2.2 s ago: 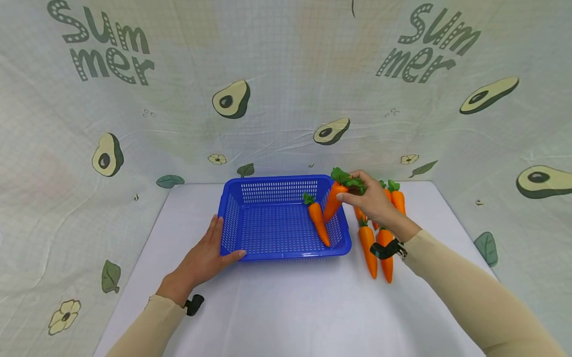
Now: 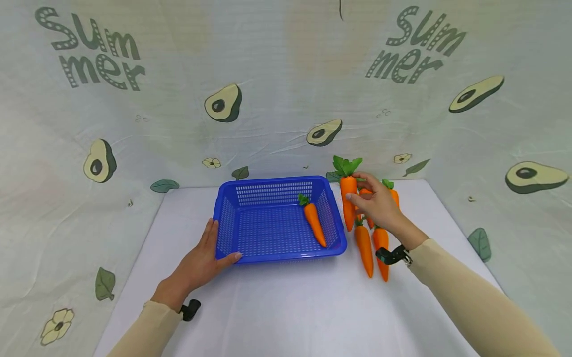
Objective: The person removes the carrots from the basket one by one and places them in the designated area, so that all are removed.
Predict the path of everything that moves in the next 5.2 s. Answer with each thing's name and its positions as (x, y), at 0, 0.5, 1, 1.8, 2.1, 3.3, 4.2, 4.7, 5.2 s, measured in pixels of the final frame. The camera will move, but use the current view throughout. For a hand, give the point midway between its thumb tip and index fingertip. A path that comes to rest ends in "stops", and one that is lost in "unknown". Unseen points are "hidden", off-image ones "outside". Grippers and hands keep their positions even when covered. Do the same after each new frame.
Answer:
orange toy carrot: (349, 196) (376, 205) (403, 228) (400, 249) (400, 249) (394, 256) stops
right hand: (353, 186) (379, 194) (406, 220) (403, 241) (403, 241) (401, 216) (298, 208) (300, 211) (303, 212)

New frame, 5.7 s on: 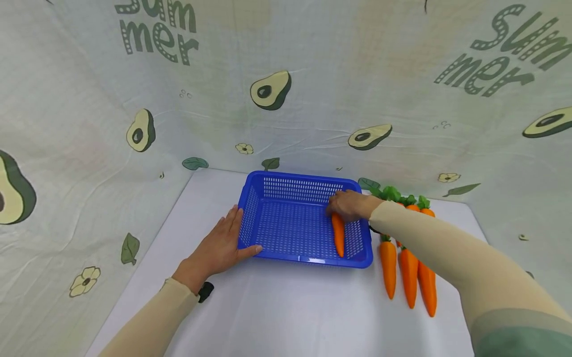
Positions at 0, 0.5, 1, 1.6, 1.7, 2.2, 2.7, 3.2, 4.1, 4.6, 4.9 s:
orange toy carrot: (339, 230) (333, 228) (327, 222) (320, 210) (319, 209) (329, 206) (339, 214) (348, 215) (375, 216) (399, 221) (417, 228)
right hand: (337, 220) (337, 221) (334, 217) (329, 209) (329, 208) (335, 205) (345, 207) (355, 210) (385, 206) (413, 208) (428, 215)

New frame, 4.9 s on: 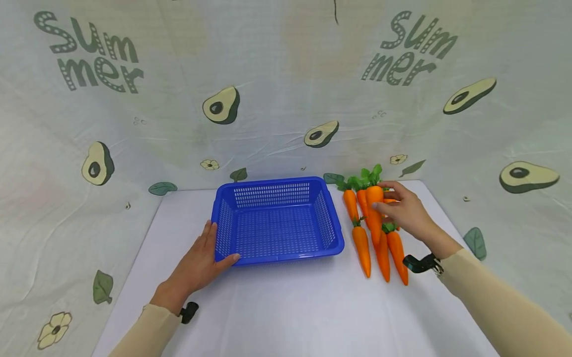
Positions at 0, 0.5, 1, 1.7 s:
orange toy carrot: (375, 209) (414, 228) (414, 247) (416, 248)
right hand: (378, 195) (415, 218) (417, 236) (417, 239)

